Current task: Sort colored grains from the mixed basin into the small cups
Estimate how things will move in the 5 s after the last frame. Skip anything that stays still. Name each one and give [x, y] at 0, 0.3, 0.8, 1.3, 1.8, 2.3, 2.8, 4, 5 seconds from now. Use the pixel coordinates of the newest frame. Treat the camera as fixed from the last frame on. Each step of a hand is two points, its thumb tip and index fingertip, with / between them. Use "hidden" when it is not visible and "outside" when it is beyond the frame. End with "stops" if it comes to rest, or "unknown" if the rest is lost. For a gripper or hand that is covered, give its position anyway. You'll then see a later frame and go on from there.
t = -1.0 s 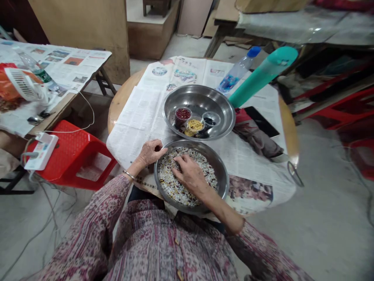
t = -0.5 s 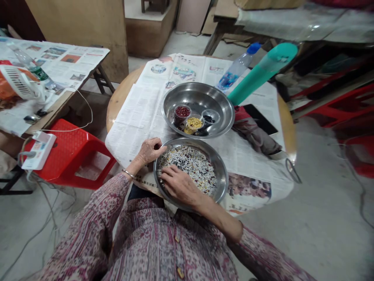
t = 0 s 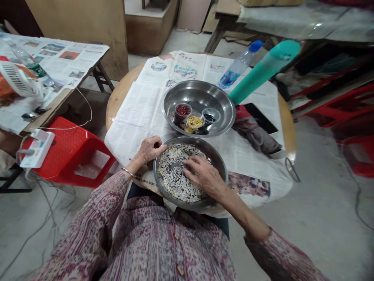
right hand: [184, 170]/[181, 166] [179, 183]/[174, 183] [188, 194]/[183, 199] [184, 166]/[186, 157] [172, 164]/[168, 164] [184, 161]/[179, 162] [175, 172]/[170, 170] [187, 173]/[185, 167] [186, 176]/[182, 173]

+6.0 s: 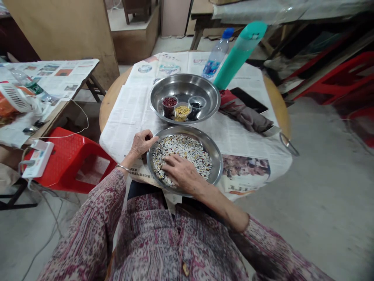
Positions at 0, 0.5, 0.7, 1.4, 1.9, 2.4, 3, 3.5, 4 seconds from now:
right hand: [168, 170]/[164, 170] [186, 153]/[183, 149] [176, 168]/[171, 165] [170, 164]/[166, 154] [191, 158]/[188, 156] [178, 153]/[170, 153] [171, 178]/[166, 178] [171, 165]/[168, 157] [195, 165]/[195, 164]

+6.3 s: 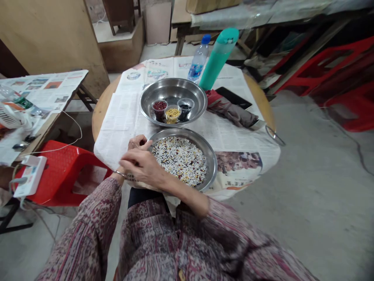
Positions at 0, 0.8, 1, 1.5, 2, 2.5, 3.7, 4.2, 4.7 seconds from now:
left hand: [151, 141]/[145, 146] [174, 146]/[169, 139] [186, 151]/[182, 141] [198, 185]/[201, 185] [181, 161]/[181, 148] [180, 165]/[184, 168] [180, 183]/[179, 187] [182, 171]/[188, 156] [172, 158]/[177, 159]
right hand: [118, 163]/[121, 168] [211, 157]/[203, 151] [212, 157]/[203, 151] stops

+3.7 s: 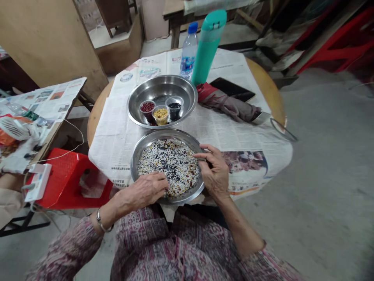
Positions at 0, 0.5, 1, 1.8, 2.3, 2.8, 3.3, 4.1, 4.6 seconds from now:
left hand: [167, 190]/[167, 194] [171, 175]/[176, 160] [161, 162]/[166, 163] [184, 170]/[191, 167] [189, 165]/[190, 160] [168, 162]/[163, 147] [185, 180]/[188, 156] [159, 165]/[153, 161] [168, 163]/[177, 163]

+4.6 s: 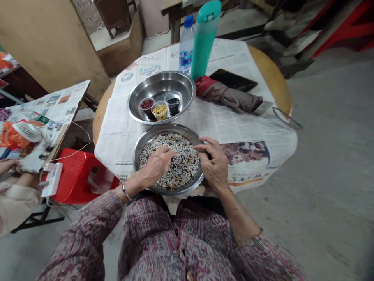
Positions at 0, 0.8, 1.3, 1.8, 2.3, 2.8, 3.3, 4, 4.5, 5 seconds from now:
left hand: [169, 158]/[177, 157] [189, 173]/[190, 165] [153, 151]/[153, 155] [147, 156]/[160, 155] [143, 143]/[143, 142] [142, 147]/[144, 139] stops
right hand: [201, 152]/[193, 149] [202, 150]/[194, 151] [200, 151]/[193, 151] [199, 152]/[193, 152] [198, 153]/[192, 153] [177, 180]/[175, 182] [166, 155]/[161, 150] [176, 161]/[171, 165] [166, 162]/[164, 165] [170, 184]/[162, 183]

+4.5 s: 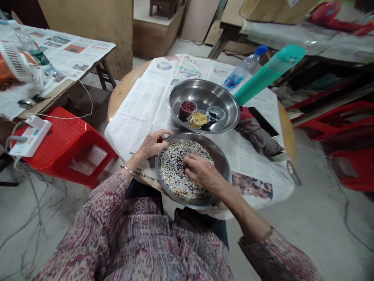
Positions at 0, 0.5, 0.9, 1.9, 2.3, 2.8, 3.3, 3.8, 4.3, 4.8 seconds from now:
right hand: [186, 168]/[183, 170] [188, 192]/[179, 188] [179, 173]/[170, 169] [177, 185]/[176, 187] [191, 160]/[193, 153] [177, 185]/[172, 186] [193, 163]/[192, 158] [168, 175]/[161, 175] [190, 153]/[186, 147] [180, 189]/[174, 186]

